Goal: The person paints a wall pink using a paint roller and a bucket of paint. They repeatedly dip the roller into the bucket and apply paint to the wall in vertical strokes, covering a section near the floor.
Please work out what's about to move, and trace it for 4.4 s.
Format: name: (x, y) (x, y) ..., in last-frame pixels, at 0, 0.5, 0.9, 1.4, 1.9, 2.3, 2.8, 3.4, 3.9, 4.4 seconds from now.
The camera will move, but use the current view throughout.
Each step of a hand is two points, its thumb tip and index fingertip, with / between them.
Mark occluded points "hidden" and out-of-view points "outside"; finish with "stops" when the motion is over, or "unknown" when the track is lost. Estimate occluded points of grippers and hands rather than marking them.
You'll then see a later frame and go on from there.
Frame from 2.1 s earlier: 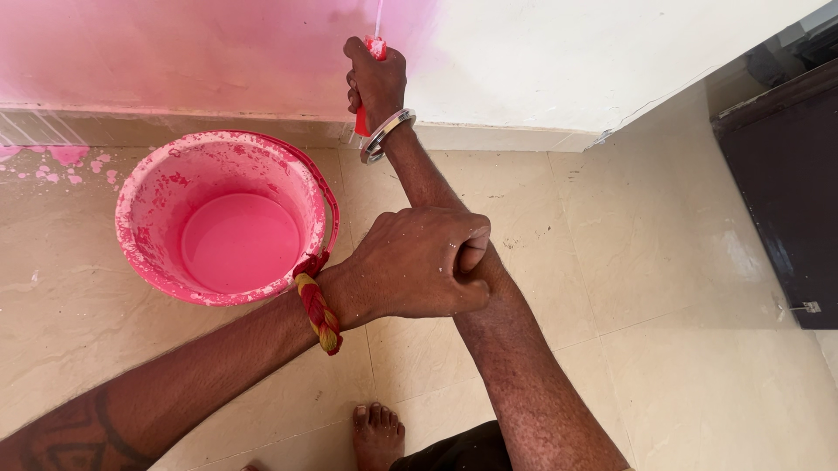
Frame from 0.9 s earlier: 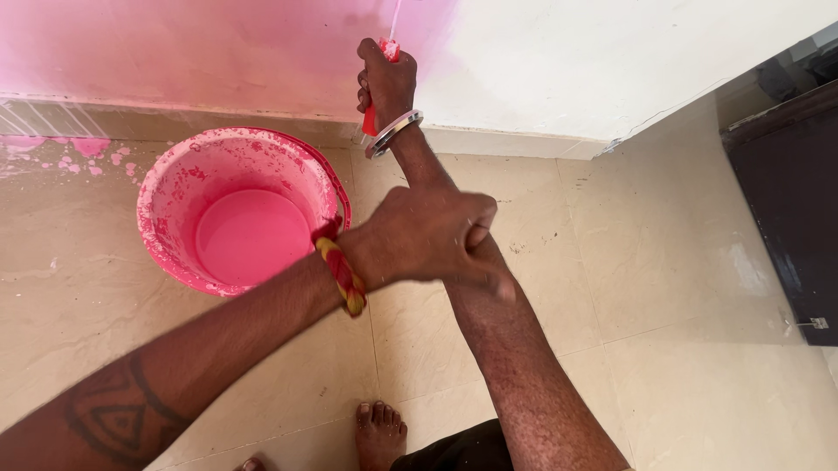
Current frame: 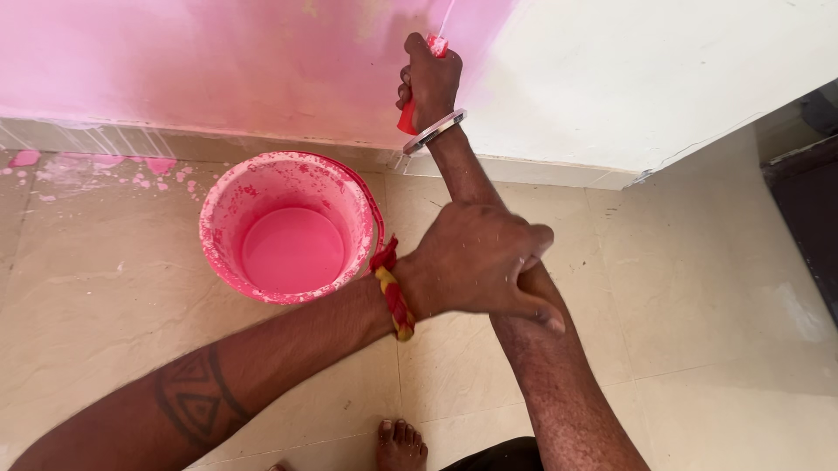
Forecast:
small paint roller with red handle: (437, 44) (428, 68) (408, 66) (358, 34) (318, 43) (343, 40) (437, 11) (430, 126) (423, 65) (431, 74)
left hand: (554, 329)/(506, 267) (292, 89)/(258, 93) (133, 142)/(91, 160) (310, 49)/(316, 81) (315, 10)/(326, 25) (338, 9)/(326, 8) (240, 24)/(234, 43) (221, 160)/(190, 180) (215, 168)/(182, 183) (241, 165)/(208, 177)
right hand: (408, 42)/(411, 64) (398, 66)/(408, 88) (391, 73)/(395, 76) (341, 49)/(346, 56) (308, 76)/(324, 64) (336, 75)/(342, 104) (408, 43)/(406, 79) (408, 160)/(420, 176) (388, 96)/(407, 126) (410, 113)/(427, 131)

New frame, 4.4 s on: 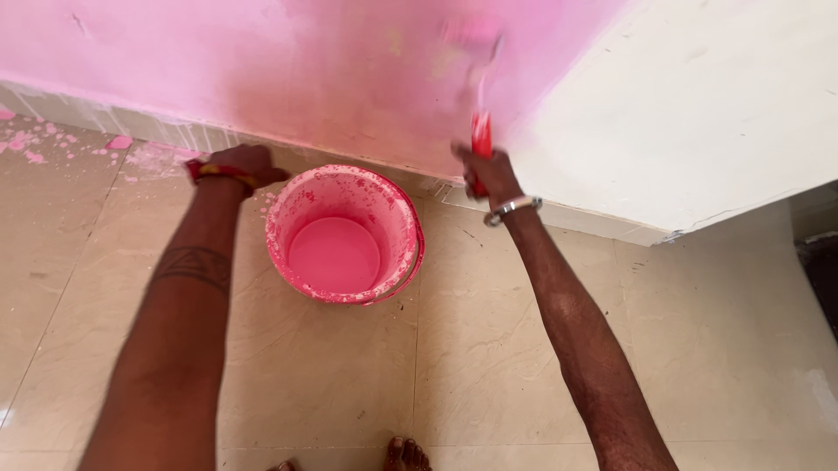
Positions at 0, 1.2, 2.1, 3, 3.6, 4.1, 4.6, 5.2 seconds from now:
small paint roller with red handle: (481, 115) (447, 154) (415, 211) (389, 201) (378, 215) (357, 226) (377, 232) (366, 223)
right hand: (456, 147)/(469, 165) (449, 179)/(465, 178) (440, 220)/(446, 199) (409, 208)/(414, 184) (390, 216)/(384, 202) (362, 225)/(358, 205) (367, 228)/(386, 210) (372, 229)/(385, 208)

